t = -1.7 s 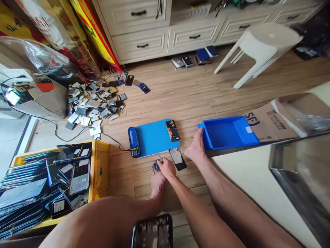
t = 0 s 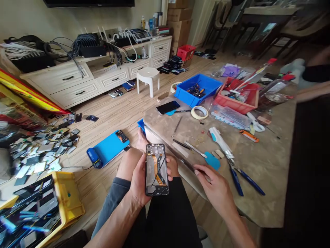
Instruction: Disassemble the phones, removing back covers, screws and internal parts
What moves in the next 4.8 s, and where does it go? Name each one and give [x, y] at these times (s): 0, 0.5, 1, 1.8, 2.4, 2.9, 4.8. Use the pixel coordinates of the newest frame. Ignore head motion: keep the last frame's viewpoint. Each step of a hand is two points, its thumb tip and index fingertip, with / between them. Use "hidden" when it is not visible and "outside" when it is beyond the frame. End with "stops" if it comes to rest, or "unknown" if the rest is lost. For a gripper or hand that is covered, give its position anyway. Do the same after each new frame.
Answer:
opened black phone frame: [157, 169] [159, 165] [156, 168] [141, 168] stops
white and teal electric screwdriver: [221, 143] [221, 143] [231, 132] [178, 154] [174, 151] [177, 162] [169, 160]
orange flex cable: [156, 170] [159, 164] [155, 168] [141, 167] [140, 167] [143, 167] [143, 165]
black phone speaker cover: [157, 190] [158, 183] [156, 188] [141, 186] [141, 186] [142, 186] [139, 187]
left hand: [146, 154]/[165, 154] [155, 152]/[166, 152] [147, 152]/[165, 152] [134, 153]/[146, 157] [133, 154]/[143, 158] [137, 154]/[146, 157] [138, 155]/[145, 159]
right hand: [195, 170]/[191, 167] [251, 152]/[247, 149] [220, 137]/[223, 136] [178, 155]/[147, 160] [167, 153]/[140, 160] [173, 171]/[138, 168] [161, 159]/[127, 167]

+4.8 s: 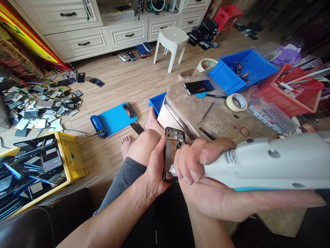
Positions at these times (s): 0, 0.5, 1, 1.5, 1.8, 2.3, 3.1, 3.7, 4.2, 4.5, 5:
white and teal electric screwdriver: [263, 164] [264, 170] [268, 177] [270, 178] [271, 183] [271, 182] [274, 181] [276, 182] [273, 181] [274, 181] [274, 186]
left hand: [168, 137]/[181, 145] [167, 135]/[190, 142] [168, 136]/[186, 143] [166, 135]/[186, 139] [164, 135]/[184, 142] [165, 135]/[188, 141] [162, 135]/[184, 142] [162, 135]/[186, 143] stops

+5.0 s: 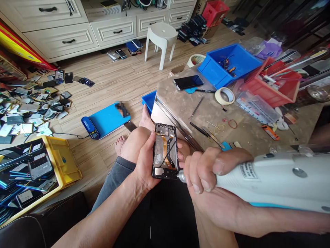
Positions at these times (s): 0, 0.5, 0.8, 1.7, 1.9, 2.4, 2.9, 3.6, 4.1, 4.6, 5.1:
white and teal electric screwdriver: [271, 182] [271, 182] [271, 183] [270, 181] [270, 180] [272, 182] [271, 181] [273, 181] [274, 182] [274, 176] [274, 176]

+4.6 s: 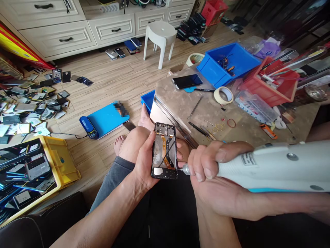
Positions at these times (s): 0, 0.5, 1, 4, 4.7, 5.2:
opened black phone frame: [164, 152] [165, 150] [163, 151] [303, 20] [222, 86] [138, 154]
white and teal electric screwdriver: [269, 169] [268, 169] [266, 168] [268, 155] [259, 156] hidden
orange flex cable: [164, 150] [165, 149] [162, 150] hidden hidden [137, 152]
black phone speaker cover: [164, 174] [165, 172] [162, 173] hidden hidden [137, 184]
left hand: [155, 133]/[180, 143] [156, 132]/[180, 139] [154, 132]/[178, 139] [304, 31]/[301, 17] unknown

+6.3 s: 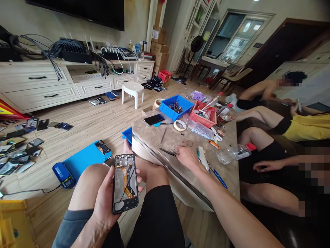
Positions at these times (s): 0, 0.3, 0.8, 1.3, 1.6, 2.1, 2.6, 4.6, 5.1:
opened black phone frame: [125, 183] [125, 183] [125, 182] [127, 183] [127, 184] [127, 186] [131, 189] [135, 145] [138, 141]
flat metal pry tool: [177, 154] [176, 154] [185, 147] [179, 165] [154, 188] [151, 191] [151, 189] [174, 134] [185, 113]
orange flex cable: [125, 182] [125, 181] [125, 181] [127, 182] [127, 183] [127, 184] [131, 188] [134, 145] [138, 140]
black phone speaker cover: [126, 205] [125, 203] [125, 203] [127, 206] [126, 208] [125, 210] [129, 212] hidden hidden
left hand: [119, 167]/[133, 164] [119, 167]/[134, 165] [119, 166]/[134, 164] [119, 166]/[139, 165] [118, 167]/[140, 168] [119, 169]/[140, 171] [124, 173]/[142, 177] [128, 133]/[139, 134] unknown
right hand: [175, 154]/[176, 153] [178, 158]/[181, 156] [185, 152]/[185, 152] [174, 164]/[177, 162] [151, 185]/[149, 186] [146, 190]/[142, 191] [147, 186]/[147, 191] [173, 125]/[174, 131] [180, 110]/[179, 112]

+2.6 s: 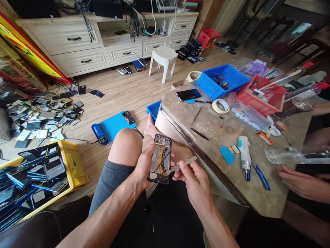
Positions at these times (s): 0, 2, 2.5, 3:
opened black phone frame: [160, 160] [170, 117] [175, 112] [180, 108]
flat metal pry tool: [180, 165] hidden [258, 52] [225, 55]
orange flex cable: [160, 158] [169, 116] [174, 112] [180, 107]
left hand: [154, 143]/[173, 151] [164, 101]/[176, 105] unknown
right hand: [180, 161]/[177, 166] [229, 97]/[224, 107] [241, 78]/[236, 82] [212, 115]/[206, 115]

